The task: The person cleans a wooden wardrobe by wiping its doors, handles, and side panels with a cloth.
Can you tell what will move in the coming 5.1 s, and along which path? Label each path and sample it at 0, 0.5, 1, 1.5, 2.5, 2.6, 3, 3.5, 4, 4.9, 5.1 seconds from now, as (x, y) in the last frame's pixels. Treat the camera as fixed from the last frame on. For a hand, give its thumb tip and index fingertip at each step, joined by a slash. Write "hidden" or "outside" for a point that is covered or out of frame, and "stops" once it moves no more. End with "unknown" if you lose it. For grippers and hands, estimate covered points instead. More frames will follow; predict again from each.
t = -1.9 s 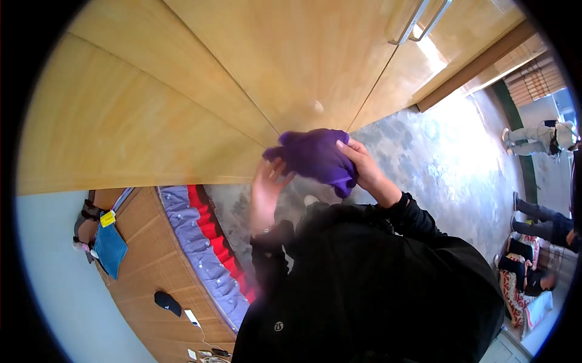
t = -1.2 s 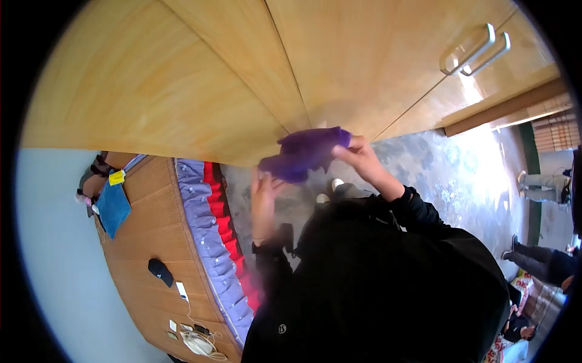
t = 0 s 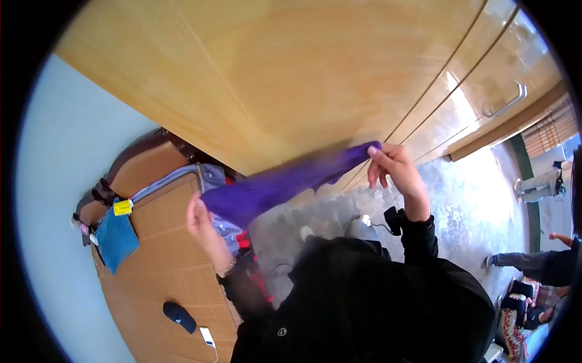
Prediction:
purple cloth: (282, 185) (236, 49) (278, 147) (286, 169) (278, 180) (276, 173) (260, 143) (289, 196) (154, 45) (279, 179) (263, 154)
left hand: (199, 201)/(199, 193) (118, 107)/(106, 77) (238, 150)/(201, 142) (253, 176)/(236, 152) (246, 172)/(241, 156) (232, 169)/(231, 149) (193, 171)/(197, 124) (262, 196)/(255, 176) (113, 111)/(133, 69) (249, 165)/(248, 150) (197, 142)/(203, 121)
right hand: (372, 149)/(372, 166) (313, 55)/outside (299, 144)/(308, 118) (307, 174)/(309, 158) (279, 185)/(284, 168) (281, 178)/(286, 161) (285, 144)/(307, 116) (298, 203)/(291, 191) (149, 121)/(138, 76) (280, 189)/(271, 175) (275, 162)/(270, 140)

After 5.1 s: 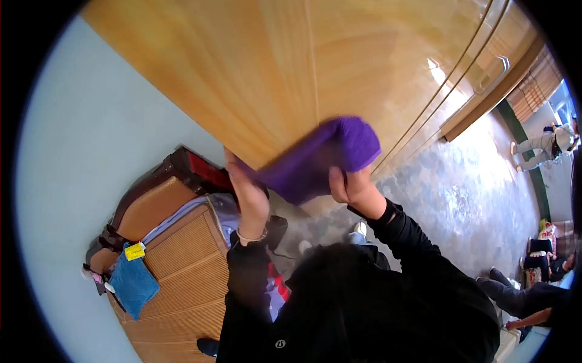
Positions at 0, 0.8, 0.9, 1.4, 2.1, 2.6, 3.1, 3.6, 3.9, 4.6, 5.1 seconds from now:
purple cloth: (313, 163) (316, 188) (318, 191) (348, 149) (354, 163) (396, 123) (457, 97) (484, 61) (492, 66) (501, 73) (495, 82)
left hand: (236, 162)/(233, 139) (282, 181)/(279, 166) (280, 188)/(281, 171) (297, 187)/(245, 166) (328, 178)/(301, 179) (373, 158)/(333, 164) (439, 103)/(422, 97) (475, 66)/(470, 56) (486, 74)/(484, 61) (499, 66)/(504, 62) (487, 78)/(489, 71)
right hand: (326, 169)/(324, 147) (322, 188)/(320, 173) (326, 190)/(325, 175) (361, 138)/(377, 105) (376, 169)/(375, 154) (422, 133)/(420, 121) (470, 103)/(471, 93) (488, 67)/(490, 56) (494, 69)/(498, 60) (499, 82)/(494, 73) (497, 84)/(495, 78)

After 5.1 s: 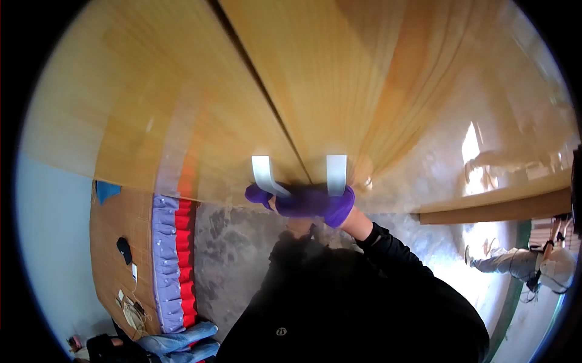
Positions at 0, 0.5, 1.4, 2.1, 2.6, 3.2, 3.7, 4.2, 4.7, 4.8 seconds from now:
purple cloth: (304, 203) (310, 206) (454, 202) (488, 174) (365, 165) (381, 185) (492, 191) (460, 176) (394, 202) (385, 208)
left hand: (315, 187)/(290, 177) (298, 210)/(296, 198) (431, 213)/(441, 199) (413, 187)/(425, 172) (358, 221)/(348, 203) (346, 223)/(341, 200) (453, 209)/(450, 193) (415, 176)/(409, 162) (339, 200)/(324, 191) (335, 207)/(323, 200)
right hand: (302, 209)/(292, 198) (326, 214)/(324, 204) (480, 205)/(489, 196) (512, 159)/(549, 142) (304, 189)/(304, 161) (373, 188)/(404, 157) (507, 182)/(531, 175) (496, 192)/(518, 180) (429, 197)/(456, 187) (416, 204)/(438, 195)

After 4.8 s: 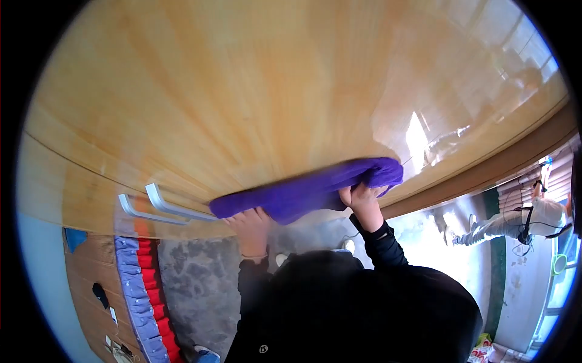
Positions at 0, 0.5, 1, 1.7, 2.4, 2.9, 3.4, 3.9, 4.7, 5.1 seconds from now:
purple cloth: (306, 191) (374, 168) (416, 170) (361, 189) (244, 204) (346, 191) (402, 183) (326, 204) (184, 240) (138, 230)
left hand: (258, 204)/(244, 198) (329, 199)/(307, 179) (408, 178)/(405, 162) (323, 214)/(311, 208) (242, 237)/(224, 225) (321, 219)/(313, 209) (382, 204)/(373, 199) (302, 219)/(301, 214) (174, 258)/(164, 251) (132, 239)/(123, 234)
right hand: (338, 179)/(360, 161) (414, 164)/(435, 148) (420, 169)/(426, 154) (385, 182)/(390, 171) (245, 218)/(232, 212) (363, 199)/(357, 193) (419, 185)/(417, 179) (343, 200)/(341, 193) (208, 232)/(200, 224) (163, 229)/(153, 220)

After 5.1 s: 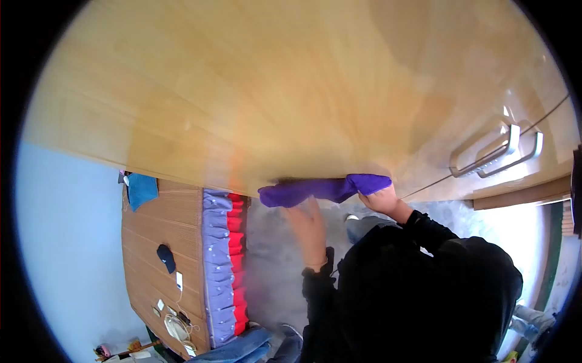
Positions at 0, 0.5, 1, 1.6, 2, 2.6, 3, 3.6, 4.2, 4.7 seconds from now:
purple cloth: (322, 190) (248, 173) (206, 173) (176, 154) (195, 175) (241, 168) (268, 171) (331, 173) (234, 192) (161, 185)
left hand: (311, 201)/(290, 194) (224, 181)/(202, 172) (195, 177)/(174, 166) (171, 176)/(155, 167) (188, 189)/(183, 178) (254, 167)/(238, 152) (256, 182)/(243, 164) (307, 182)/(302, 174) (222, 194)/(214, 185) (153, 185)/(143, 178)
right hand: (361, 190)/(352, 177) (302, 172)/(290, 160) (239, 168)/(244, 151) (169, 164)/(161, 146) (202, 185)/(196, 174) (254, 146)/(279, 123) (305, 160)/(333, 142) (383, 163)/(416, 160) (258, 218)/(265, 198) (183, 197)/(178, 183)

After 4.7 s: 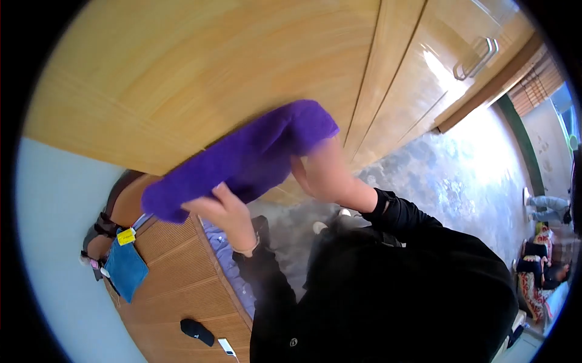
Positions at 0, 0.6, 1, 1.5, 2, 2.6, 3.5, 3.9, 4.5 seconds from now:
purple cloth: (244, 162) (271, 177) (272, 175) (184, 169) (231, 177) (136, 154) (230, 187) (204, 179) (249, 177)
left hand: (217, 175)/(186, 178) (250, 182)/(236, 178) (241, 192)/(233, 185) (185, 167)/(187, 148) (234, 167)/(233, 157) unknown
right hand: (297, 161)/(294, 134) (314, 183)/(310, 168) (310, 181)/(309, 162) (202, 167)/(202, 138) (224, 178)/(220, 166) (148, 166)/(138, 151) (224, 192)/(211, 176) (219, 171)/(214, 147) (267, 160)/(271, 143)

